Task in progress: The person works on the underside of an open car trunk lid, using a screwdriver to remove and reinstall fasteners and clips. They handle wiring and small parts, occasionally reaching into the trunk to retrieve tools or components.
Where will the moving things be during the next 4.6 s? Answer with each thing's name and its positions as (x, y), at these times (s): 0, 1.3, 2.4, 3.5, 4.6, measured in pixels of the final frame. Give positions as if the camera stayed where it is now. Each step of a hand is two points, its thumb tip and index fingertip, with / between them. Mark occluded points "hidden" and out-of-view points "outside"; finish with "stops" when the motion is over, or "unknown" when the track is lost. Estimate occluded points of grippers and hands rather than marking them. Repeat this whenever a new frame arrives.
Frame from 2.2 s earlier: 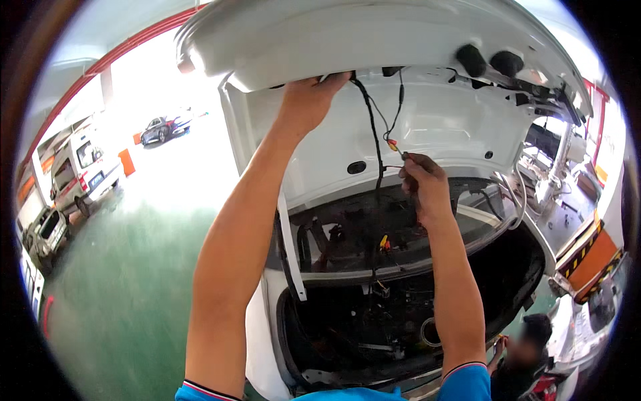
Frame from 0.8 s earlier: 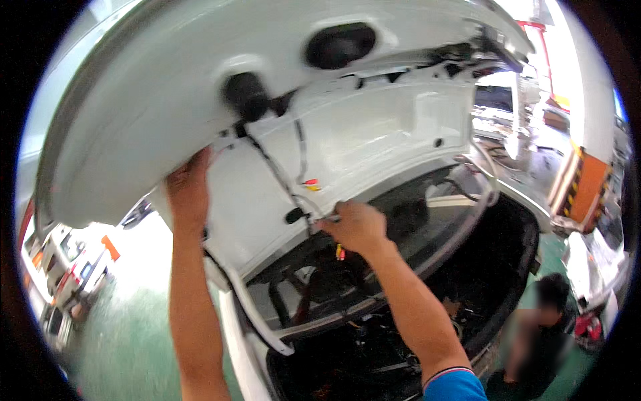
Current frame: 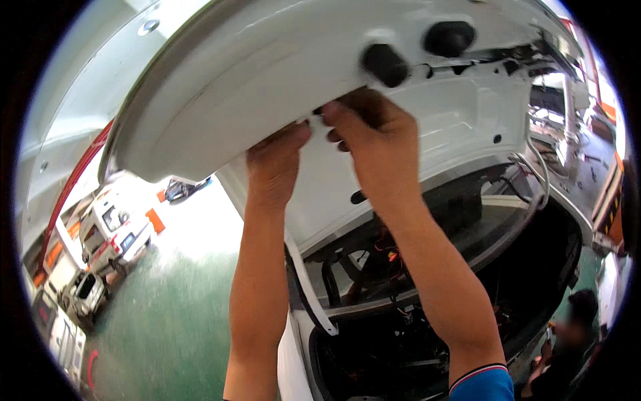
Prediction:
left hand: (300, 131)/(288, 104) (281, 115)/(272, 87) (272, 127)/(265, 102) (276, 135)/(277, 129) (269, 105)/(288, 86)
right hand: (332, 109)/(329, 110) (368, 97)/(349, 63) (319, 117)/(291, 93) (330, 86)/(322, 75) (344, 62)/(338, 58)

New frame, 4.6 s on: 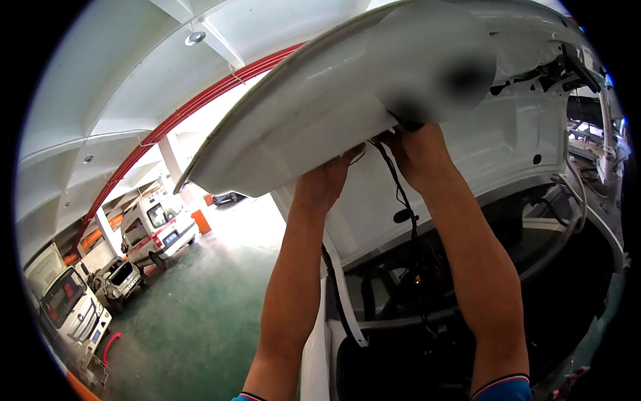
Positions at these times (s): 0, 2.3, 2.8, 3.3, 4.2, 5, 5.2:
metal clip pry tool: hidden (449, 374) (470, 396) (538, 395) (403, 145) (399, 147) (398, 148)
right hand: (382, 95)/(378, 90) (444, 379)/(445, 376) (470, 393)/(469, 389) (526, 397)/(526, 389) (400, 153)/(419, 166) (383, 140)/(404, 150) (380, 138)/(398, 146)

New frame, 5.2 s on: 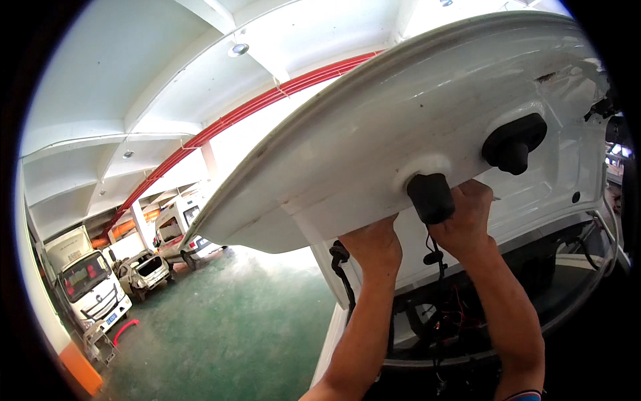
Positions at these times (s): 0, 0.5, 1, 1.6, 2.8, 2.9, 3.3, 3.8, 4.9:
metal clip pry tool: (432, 199) (429, 200) (417, 165) hidden (409, 190) (409, 193) (398, 191) (434, 190) (440, 187)
left hand: (387, 196)/(372, 187) (384, 193)/(365, 181) (349, 212)/(332, 175) (339, 220)/(330, 185) (351, 195)/(348, 181) (352, 194)/(351, 183) (358, 189)/(353, 179) (367, 204)/(359, 172) (400, 223)/(394, 202)
right hand: (413, 189)/(432, 196) (410, 193)/(430, 203) (419, 188)/(424, 186) (409, 194)/(411, 187) (412, 207)/(428, 205) (408, 211)/(425, 208) (379, 200)/(407, 214) (437, 204)/(443, 206) (448, 198)/(450, 195)

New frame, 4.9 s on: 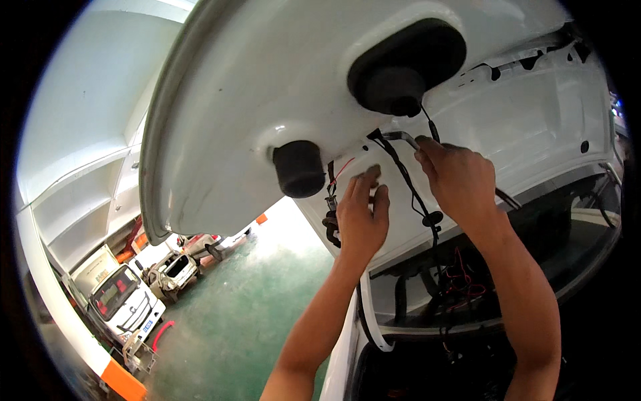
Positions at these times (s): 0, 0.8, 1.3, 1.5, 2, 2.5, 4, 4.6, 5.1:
black wiring harness: (434, 233) (434, 233) (434, 233) (434, 233) (430, 228) (404, 237) (418, 233) (417, 237) (418, 245)
metal clip pry tool: (416, 145) hidden hidden hidden hidden hidden hidden (472, 137) (449, 185)
left hand: (380, 189)/(371, 167) (372, 148)/(376, 153) (403, 160)/(394, 154) (410, 152)/(403, 148) (406, 155)/(401, 149) (388, 157)/(384, 144) (382, 162)/(374, 150) (391, 160)/(376, 144) (406, 173)/(390, 155)
right hand: (426, 156)/(428, 152) (401, 110)/(398, 107) (398, 123)/(397, 120) (405, 124)/(405, 119) (395, 140)/(395, 134) (398, 130)/(405, 125) (397, 130)/(399, 127) (390, 139)/(391, 137) (385, 164)/(388, 162)

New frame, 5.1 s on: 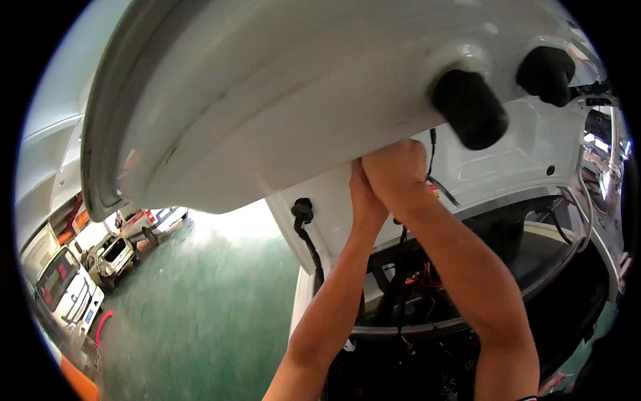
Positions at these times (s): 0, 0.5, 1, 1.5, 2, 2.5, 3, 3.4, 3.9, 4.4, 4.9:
black wiring harness: (404, 241) (411, 233) (405, 227) (407, 233) (407, 233) (407, 233) (407, 233) (407, 233) (407, 233) (407, 233) (417, 226)
metal clip pry tool: (436, 183) (448, 160) (494, 281) (466, 316) (466, 342) (481, 360) (478, 365) (480, 295) (447, 393) (437, 384) (437, 384)
left hand: (389, 166)/(373, 146) (398, 162)/(390, 146) (383, 132)/(372, 122) (394, 215)/(380, 195) (317, 201)/(298, 196) (307, 213)/(302, 203) (303, 215)/(296, 211) (303, 209)/(291, 204) (308, 204)/(297, 201) (309, 202)/(298, 199) (310, 203)/(302, 202)
right hand: (372, 153)/(374, 152) (450, 174)/(456, 179) (495, 288)/(492, 300) (467, 326)/(465, 330) (460, 353)/(461, 358) (477, 368)/(474, 372) (471, 373)/(471, 377) (462, 313)/(459, 302) outside (479, 277)/(477, 271) (416, 220)/(422, 199)

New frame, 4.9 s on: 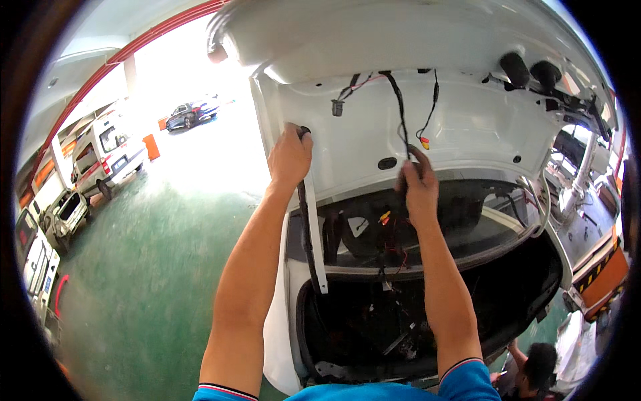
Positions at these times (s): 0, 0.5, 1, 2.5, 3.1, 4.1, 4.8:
black wiring harness: (409, 165) (458, 170) (447, 149) (439, 140) (442, 136) (418, 161) (418, 161)
black rubber grommet with cable sleeve: (302, 133) (284, 144) (269, 174) (277, 160) (277, 160) (277, 160) hidden
left hand: (306, 135)/(296, 135) (291, 139)/(283, 144) (272, 164)/(275, 160) (361, 67)/(361, 63) (385, 60)/(378, 57) (477, 82)/(480, 73) (506, 60)/(518, 49)
right hand: (406, 161)/(411, 147) (432, 91)/(430, 89) (406, 67)/(412, 67) (406, 87)/(409, 83) (409, 85)/(412, 80) (450, 165)/(453, 145) unknown

